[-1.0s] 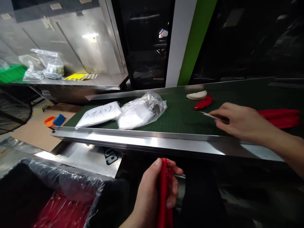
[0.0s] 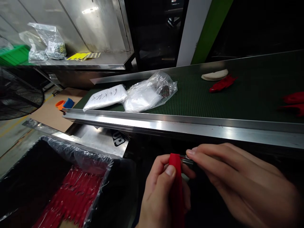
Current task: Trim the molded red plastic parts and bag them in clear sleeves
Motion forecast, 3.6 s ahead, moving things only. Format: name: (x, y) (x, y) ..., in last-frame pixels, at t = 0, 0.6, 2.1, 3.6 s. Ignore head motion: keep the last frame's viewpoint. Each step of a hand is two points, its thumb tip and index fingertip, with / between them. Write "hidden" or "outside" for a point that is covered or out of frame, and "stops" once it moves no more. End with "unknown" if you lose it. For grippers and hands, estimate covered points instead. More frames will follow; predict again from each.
red molded plastic part: (176, 189) (177, 192) (166, 182) (168, 195)
cream-handled trimming knife: (195, 160) (195, 165) (206, 168) (201, 170)
left hand: (172, 163)/(182, 164) (172, 166)/(182, 170) (180, 172)/(171, 163) (179, 190)/(182, 186)
right hand: (212, 167)/(190, 153) (210, 172)/(187, 158) (221, 182)/(200, 169) (205, 185)/(186, 172)

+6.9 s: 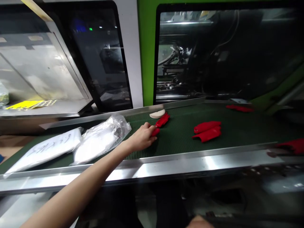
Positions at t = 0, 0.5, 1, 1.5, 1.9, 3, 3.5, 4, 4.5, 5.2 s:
red molded plastic part: (154, 132) (151, 139) stops
red molded plastic part: (162, 120) (164, 114) (131, 224) outside outside outside outside outside outside outside
cream-handled trimming knife: hidden hidden (175, 207) outside outside outside outside outside outside outside
left hand: (157, 138)/(157, 132) (166, 116)/(164, 112) (135, 192)/(140, 200) outside outside outside outside (87, 226)/outside (92, 223)/outside (93, 217)/(105, 224)

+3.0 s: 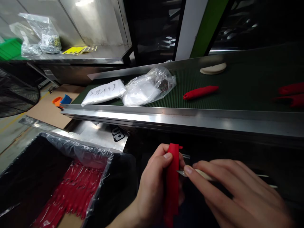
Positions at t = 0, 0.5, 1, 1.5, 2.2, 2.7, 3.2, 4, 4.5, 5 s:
red molded plastic part: (172, 182) (168, 173) (164, 168) (167, 163) (165, 159) (167, 168) (175, 175) (179, 180) (176, 182) (171, 199)
cream-handled trimming knife: (211, 178) (211, 187) (211, 198) (219, 172) (196, 175) (203, 157) (212, 153) (213, 157) (211, 158) (210, 160)
left hand: (169, 151)/(179, 159) (166, 142)/(175, 149) (161, 136)/(171, 143) (163, 136)/(171, 142) (162, 133)/(171, 140) (178, 144)/(173, 144) (193, 166)/(180, 159) (192, 176)/(186, 170) (193, 202)/(186, 181) (169, 171)/(191, 185)

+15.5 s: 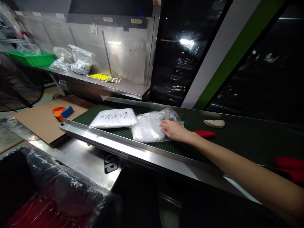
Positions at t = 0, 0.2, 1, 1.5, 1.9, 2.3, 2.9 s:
red molded plastic part: hidden hidden outside outside outside outside (168, 226)
clear plastic sleeve: hidden hidden (164, 212) (172, 217) (180, 215) (177, 224) (163, 223)
right hand: (161, 132)/(161, 130) (161, 132)/(163, 132) (170, 213)/(170, 217) outside outside outside outside

